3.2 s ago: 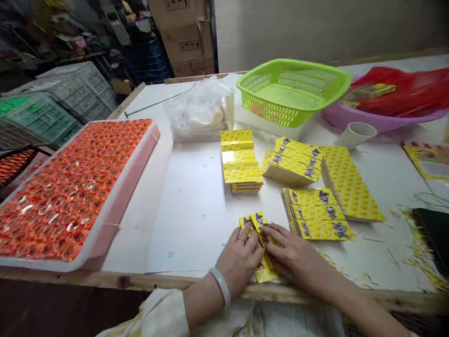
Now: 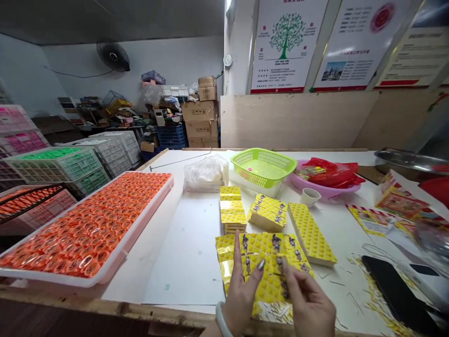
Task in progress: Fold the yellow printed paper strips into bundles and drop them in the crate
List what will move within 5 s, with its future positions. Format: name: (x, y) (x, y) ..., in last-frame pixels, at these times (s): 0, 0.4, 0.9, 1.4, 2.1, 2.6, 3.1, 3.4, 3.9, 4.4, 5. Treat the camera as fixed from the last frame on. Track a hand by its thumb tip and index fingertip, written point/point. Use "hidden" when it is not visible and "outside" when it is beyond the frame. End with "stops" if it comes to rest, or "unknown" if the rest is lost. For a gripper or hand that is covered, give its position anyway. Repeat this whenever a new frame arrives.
yellow patterned paper strip: (227, 262) (227, 262) (227, 262) (227, 262) (236, 261) (236, 270) (244, 268) (250, 276) (244, 257) (245, 275) (241, 278)
yellow slotted card with purple print: (267, 267) (275, 292) (276, 296) (276, 298) (262, 282) (257, 284) (266, 294) (277, 294) (270, 304) (269, 301) (268, 298)
left hand: (254, 263)/(238, 235) (266, 283)/(257, 250) (259, 277)/(260, 264) (249, 269)/(252, 277) (231, 244)/(229, 250) (233, 254)/(235, 256) (240, 252)/(232, 240) (243, 253)/(250, 253) (245, 255)/(254, 259) (238, 254)/(241, 262) (247, 277)/(239, 242)
right hand: (287, 269)/(288, 268) (282, 277)/(282, 247) (274, 274)/(265, 253) unknown

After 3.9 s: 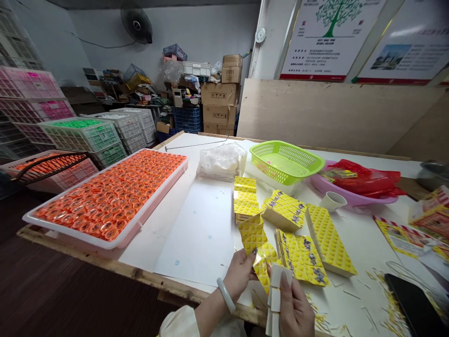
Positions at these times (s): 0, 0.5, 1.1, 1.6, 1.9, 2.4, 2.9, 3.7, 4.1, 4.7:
yellow patterned paper strip: (260, 252) (258, 269) (251, 270) (253, 280) (257, 285) (256, 288) (258, 289) (262, 289) (261, 290) (259, 286)
yellow slotted card with purple print: (276, 300) (273, 296) (270, 291) (278, 285) (265, 262) (270, 276) (271, 277) (268, 277) (267, 278) (271, 276)
left hand: (260, 249)/(267, 255) (250, 246)/(252, 254) (256, 270)/(250, 235) (255, 253)/(250, 252) (257, 259)/(253, 254) (255, 240)/(248, 234) unknown

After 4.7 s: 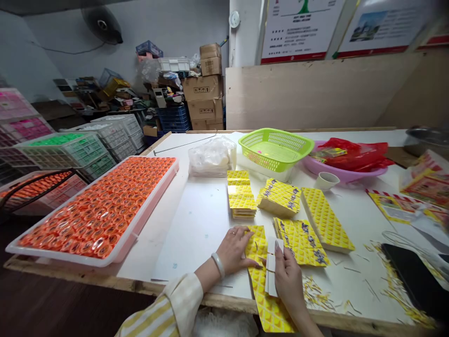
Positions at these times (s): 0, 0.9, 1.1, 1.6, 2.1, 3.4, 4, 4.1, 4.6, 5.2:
yellow patterned paper strip: (260, 279) (267, 273) (266, 272) (265, 279) (265, 268) (258, 273) (255, 271) stops
yellow slotted card with purple print: (272, 266) (268, 248) (267, 249) (262, 247) (263, 244) (262, 247) (260, 245) (259, 246) stops
left hand: (260, 263)/(255, 241) (257, 241)/(255, 243) (253, 240)/(254, 244) (252, 254)/(251, 240) (259, 252)/(259, 251) (257, 259)/(257, 260) (246, 257)/(250, 247) (243, 249)/(248, 242) (245, 247)/(249, 231) (245, 246)/(260, 236)
right hand: (275, 249)/(271, 254) (261, 235)/(266, 240) (259, 235)/(264, 240) (259, 238)/(262, 239) (261, 236)/(262, 238) (265, 269)/(267, 245) (263, 266)/(263, 248) (262, 265)/(261, 250) (263, 260)/(261, 254) (262, 260)/(261, 261)

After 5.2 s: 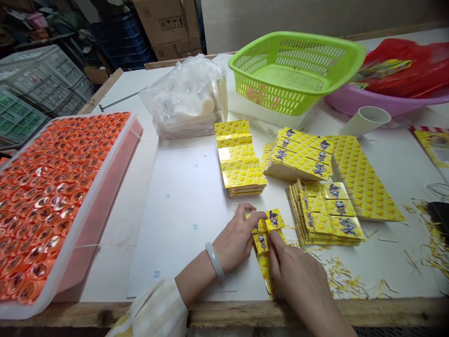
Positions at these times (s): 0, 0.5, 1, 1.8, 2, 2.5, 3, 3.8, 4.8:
yellow patterned paper strip: (265, 265) (267, 271) (271, 277) (275, 282) (275, 281) (275, 283) (274, 284) (275, 282) (275, 258)
yellow slotted card with purple print: (266, 232) (268, 234) (276, 243) (275, 248) (276, 246) (274, 248) (277, 250) (277, 249) (275, 244)
left hand: (250, 234)/(270, 220) (259, 246)/(274, 220) (269, 248)/(282, 243) (269, 274)/(289, 253) (268, 274)/(290, 252) (267, 269)/(281, 244) (271, 265)/(286, 259) (271, 260)/(284, 252) (279, 270)/(279, 272)
right hand: (274, 245)/(270, 243) (270, 248)/(271, 235) (283, 273)/(280, 282) (285, 284)/(275, 280) (285, 284)/(276, 282) (285, 282)/(275, 280) (286, 294)/(275, 289) (290, 286)/(285, 288) (288, 276)/(274, 272)

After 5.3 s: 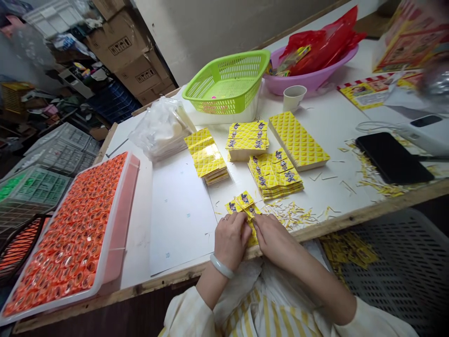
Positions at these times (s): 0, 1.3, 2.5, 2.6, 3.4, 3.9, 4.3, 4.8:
right hand: (258, 226)/(251, 227) (260, 227)/(252, 229) (257, 226)/(253, 229) (257, 227)/(252, 228) (258, 227)/(256, 234) (259, 231)/(260, 232) (264, 229)/(254, 214) (256, 222)/(251, 223)

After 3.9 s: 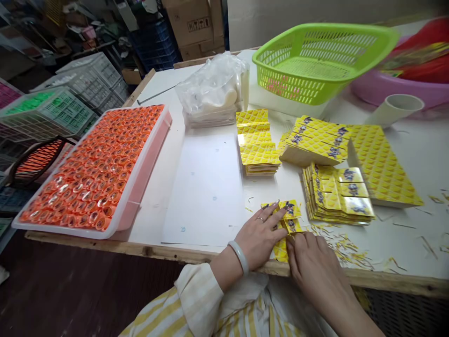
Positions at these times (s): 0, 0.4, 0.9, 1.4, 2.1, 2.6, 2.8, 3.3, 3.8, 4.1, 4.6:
yellow patterned paper strip: (281, 246) (284, 244) (283, 239) (284, 239) (298, 240) outside (377, 312) hidden hidden hidden hidden
yellow slotted card with purple print: (286, 222) (288, 230) (285, 230) (285, 231) (302, 228) outside (383, 311) hidden hidden hidden hidden
yellow patterned paper strip: (257, 139) (257, 139) (257, 139) (257, 139) (257, 139) (257, 139) (257, 139) (259, 138) (235, 144) (260, 221) (266, 229)
left hand: (280, 238)/(283, 236) (277, 240)/(287, 238) (278, 240)/(287, 229) (280, 238)/(285, 231) (303, 258)/(300, 235) (304, 254)/(296, 226) (251, 144)/(231, 140) (256, 144)/(243, 152) (237, 158)/(231, 173) (248, 226)/(240, 215) (251, 238)/(252, 218)
right hand: (291, 247)/(291, 248) (304, 249)/(295, 229) (297, 238)/(288, 237) (300, 242)/(289, 241) (320, 250)/(309, 240) outside (387, 314)/(384, 316) (383, 327)/(371, 323) outside (341, 193)/(385, 189) (379, 195)/(367, 185)

